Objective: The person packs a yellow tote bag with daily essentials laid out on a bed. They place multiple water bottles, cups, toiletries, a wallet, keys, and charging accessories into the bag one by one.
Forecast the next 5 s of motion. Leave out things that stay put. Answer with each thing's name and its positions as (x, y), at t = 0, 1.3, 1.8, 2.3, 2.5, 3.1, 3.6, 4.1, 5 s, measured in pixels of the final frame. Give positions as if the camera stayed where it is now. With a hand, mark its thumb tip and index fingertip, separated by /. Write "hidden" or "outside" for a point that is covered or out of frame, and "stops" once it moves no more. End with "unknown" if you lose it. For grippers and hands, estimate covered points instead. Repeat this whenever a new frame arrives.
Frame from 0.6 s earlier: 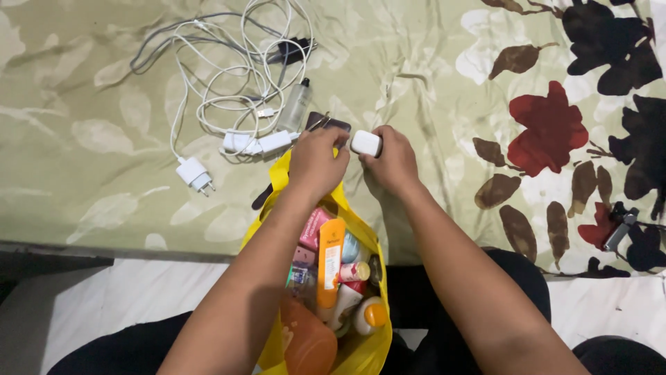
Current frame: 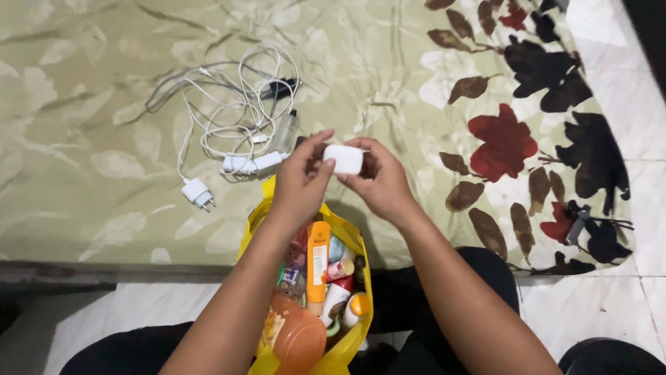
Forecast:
white earbuds case: (343, 159) (315, 193) (315, 189) (313, 192) (315, 196) (324, 259) hidden hidden hidden
wristwatch with dark leather strap: (258, 210) (258, 210) (258, 210) (258, 210) (258, 210) (258, 210) (258, 210) (258, 210) (294, 184)
left hand: (332, 161)/(330, 133) (304, 215)/(296, 160) (305, 211)/(299, 161) (302, 205)/(301, 177) (302, 214)/(299, 175) (317, 267)/(316, 253) (316, 245)/(312, 244) (326, 204)/(326, 187) (329, 201)/(321, 194)
right hand: (341, 175)/(347, 146) (325, 218)/(319, 159) (328, 213)/(322, 158) (326, 209)/(320, 171) (327, 214)/(322, 170) (333, 265)/(329, 247) (341, 284)/(333, 276) (345, 191)/(343, 188) (336, 182)/(339, 168)

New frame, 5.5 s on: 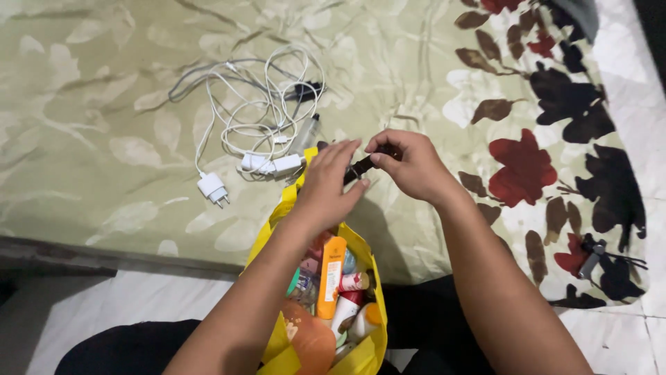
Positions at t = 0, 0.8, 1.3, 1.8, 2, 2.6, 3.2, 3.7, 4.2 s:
wristwatch with dark leather strap: (351, 174) (350, 198) (360, 203) (357, 198) (356, 198) (343, 195) (326, 218) (350, 245) (334, 279)
left hand: (366, 180)/(358, 145) (328, 206)/(341, 185) (308, 244)/(328, 211) (298, 259)/(319, 220) (297, 261)/(322, 218) (331, 209)/(341, 204) (316, 224)/(321, 229) (316, 251)/(317, 243) (302, 273)/(299, 266)
right hand: (373, 159)/(372, 152) (397, 129)/(390, 117) (402, 134)/(395, 125) (395, 131)/(387, 123) (392, 127)/(382, 119) (363, 130)/(352, 116) (324, 214)/(310, 210) (346, 233)/(342, 229) (335, 263)/(335, 258)

